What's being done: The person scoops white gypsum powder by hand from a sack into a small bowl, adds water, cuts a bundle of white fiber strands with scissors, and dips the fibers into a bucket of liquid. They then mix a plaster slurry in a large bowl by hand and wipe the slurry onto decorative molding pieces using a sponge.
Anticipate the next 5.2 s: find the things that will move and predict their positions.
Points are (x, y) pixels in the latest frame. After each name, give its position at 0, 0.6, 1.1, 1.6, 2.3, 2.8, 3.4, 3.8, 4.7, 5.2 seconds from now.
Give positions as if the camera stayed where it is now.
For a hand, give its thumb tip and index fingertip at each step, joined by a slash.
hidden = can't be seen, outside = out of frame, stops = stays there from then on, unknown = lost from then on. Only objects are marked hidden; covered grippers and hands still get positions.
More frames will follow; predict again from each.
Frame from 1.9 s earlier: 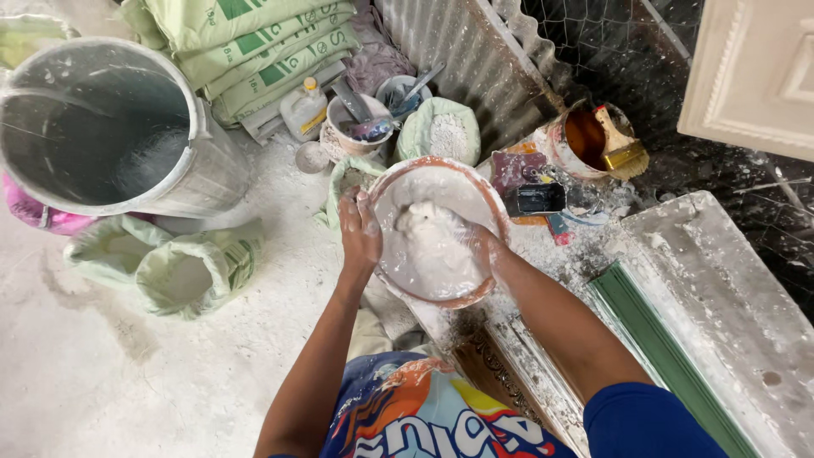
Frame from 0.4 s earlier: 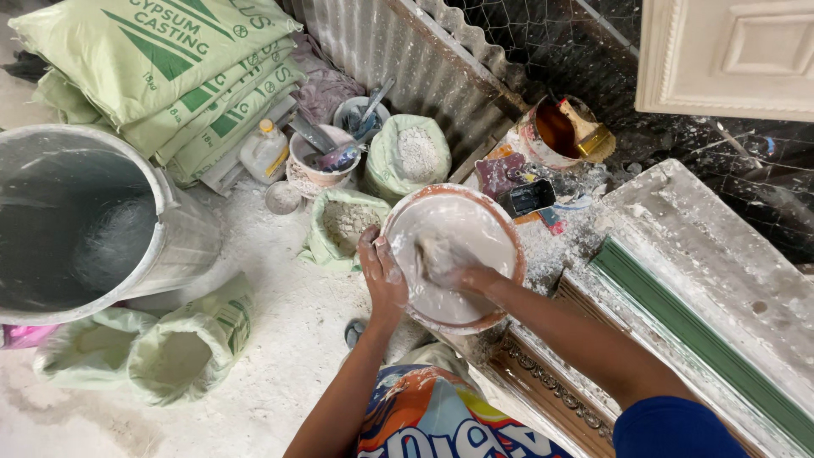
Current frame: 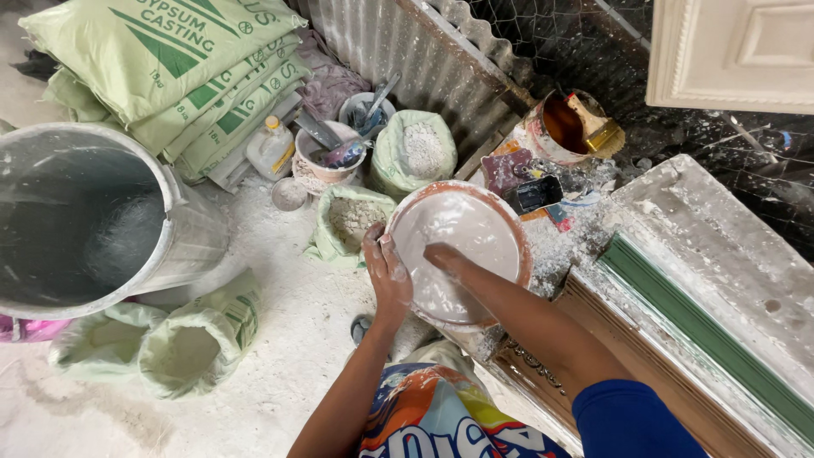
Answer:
left hand: (386, 242)/(381, 226) (386, 242)/(380, 227) (383, 243)/(380, 228) (384, 242)/(382, 228) (384, 246)/(379, 228) (381, 244)/(378, 229) (383, 244)/(380, 228) (388, 249)/(384, 229) (369, 231)/(361, 220) (365, 231)/(356, 218)
right hand: (413, 243)/(404, 244) (442, 258)/(432, 259) (422, 255)/(416, 257) (442, 256)/(433, 257) (428, 272)/(421, 272) (412, 265)/(407, 265) (422, 272)/(414, 273) (426, 270)/(418, 272) (429, 251)/(431, 253) (428, 257)/(430, 262)

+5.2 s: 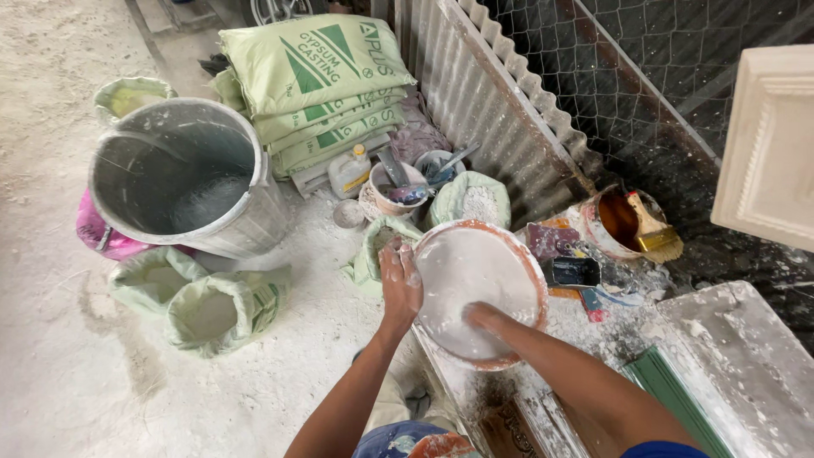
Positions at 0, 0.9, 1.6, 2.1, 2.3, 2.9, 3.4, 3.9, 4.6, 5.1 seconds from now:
left hand: (404, 251)/(401, 239) (403, 253)/(401, 242) (402, 253)/(401, 243) (403, 254)/(402, 244) (402, 254)/(401, 244) (402, 254)/(401, 245) (401, 254)/(398, 245) (403, 256)/(402, 247) (412, 264)/(413, 256) (422, 267)/(422, 257)
right hand: (456, 312)/(456, 317) (455, 320)/(455, 324) (461, 349)/(450, 331) (455, 326)/(453, 296) (444, 331)/(438, 316) (458, 332)/(451, 327) (462, 308)/(461, 305) (454, 336)/(451, 335) (455, 325)/(455, 326) (460, 320)/(449, 321)

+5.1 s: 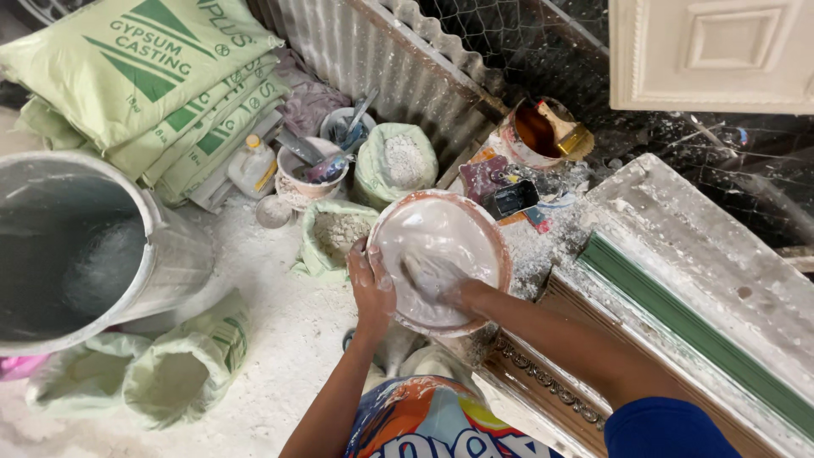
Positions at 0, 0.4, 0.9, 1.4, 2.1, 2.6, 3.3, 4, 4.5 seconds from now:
right hand: (423, 275)/(413, 280) (427, 273)/(427, 276) (416, 299)/(416, 303) (412, 276)/(411, 283) (409, 276)/(408, 277) (406, 285)/(408, 284) (418, 279)/(423, 277) (414, 294)/(420, 293) (427, 314)/(445, 317)

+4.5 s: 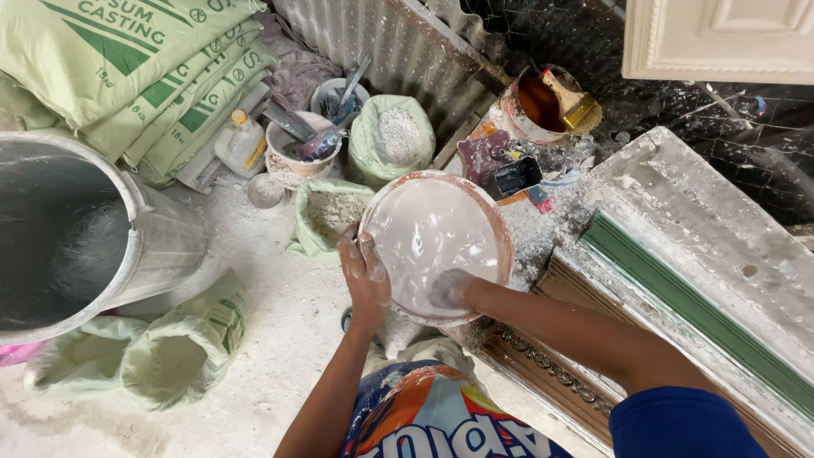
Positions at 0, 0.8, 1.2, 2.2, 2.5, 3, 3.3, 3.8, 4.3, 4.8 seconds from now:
right hand: (425, 296)/(444, 298) (417, 254)/(424, 262) (413, 284)/(418, 290) (415, 282)/(417, 287) (427, 259)/(428, 262) (398, 272)/(399, 274) (426, 277)/(425, 278) (415, 268)/(415, 267) (418, 267)/(415, 265) (413, 273)/(410, 269)

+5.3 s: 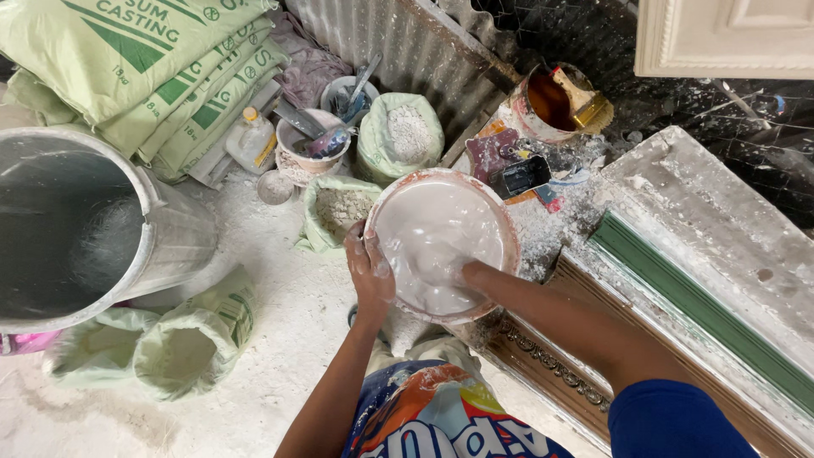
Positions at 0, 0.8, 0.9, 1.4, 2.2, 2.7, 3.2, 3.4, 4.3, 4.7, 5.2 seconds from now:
right hand: (432, 271)/(426, 265) (413, 278)/(404, 270) (411, 267)/(402, 259) (438, 271)/(439, 266) (447, 280)/(460, 267) (423, 298)/(428, 273) (419, 260)/(416, 232) (419, 264)/(421, 254) (438, 223)/(431, 205) (447, 201)/(445, 185) (411, 242)/(410, 204)

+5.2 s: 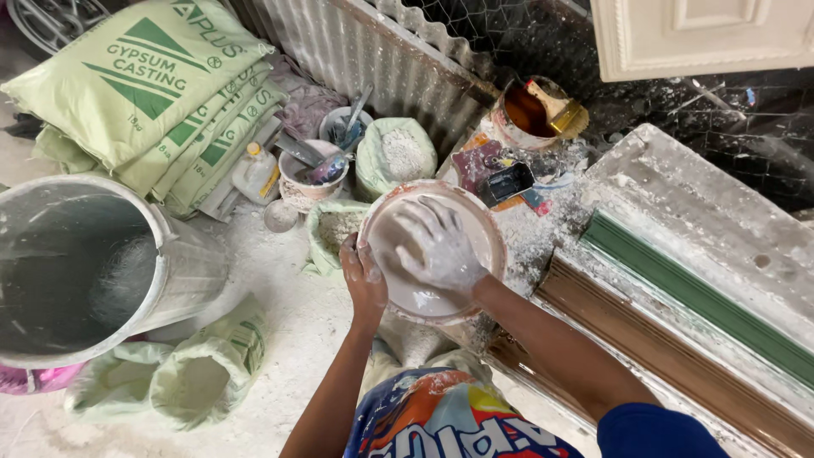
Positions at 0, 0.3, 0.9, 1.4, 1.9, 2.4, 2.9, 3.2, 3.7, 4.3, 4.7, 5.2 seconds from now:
small black plastic scoop: (510, 181) (510, 181) (510, 181) (510, 181) (510, 181) (510, 181) (510, 181) (510, 181) (512, 175) (514, 194) (420, 223) (410, 235)
left hand: (362, 245)/(356, 233) (363, 246)/(356, 234) (363, 248)/(359, 235) (364, 249)/(359, 237) (366, 250)/(359, 238) (368, 247)/(361, 235) (366, 246)/(361, 234) (363, 227)/(350, 204) (540, 174)/(502, 160) (505, 195)/(482, 190) (425, 235)/(400, 208) (413, 247)/(418, 225)
right hand: (404, 253)/(400, 217) (393, 269)/(391, 217) (405, 273)/(404, 278) (404, 274)/(382, 259) (415, 280)/(418, 274) (412, 272)/(408, 263) (432, 231)/(428, 222) (431, 242)/(431, 228) (548, 275)/(544, 263) (616, 344)/(610, 338) (565, 310)/(558, 304) (552, 310)/(544, 304)

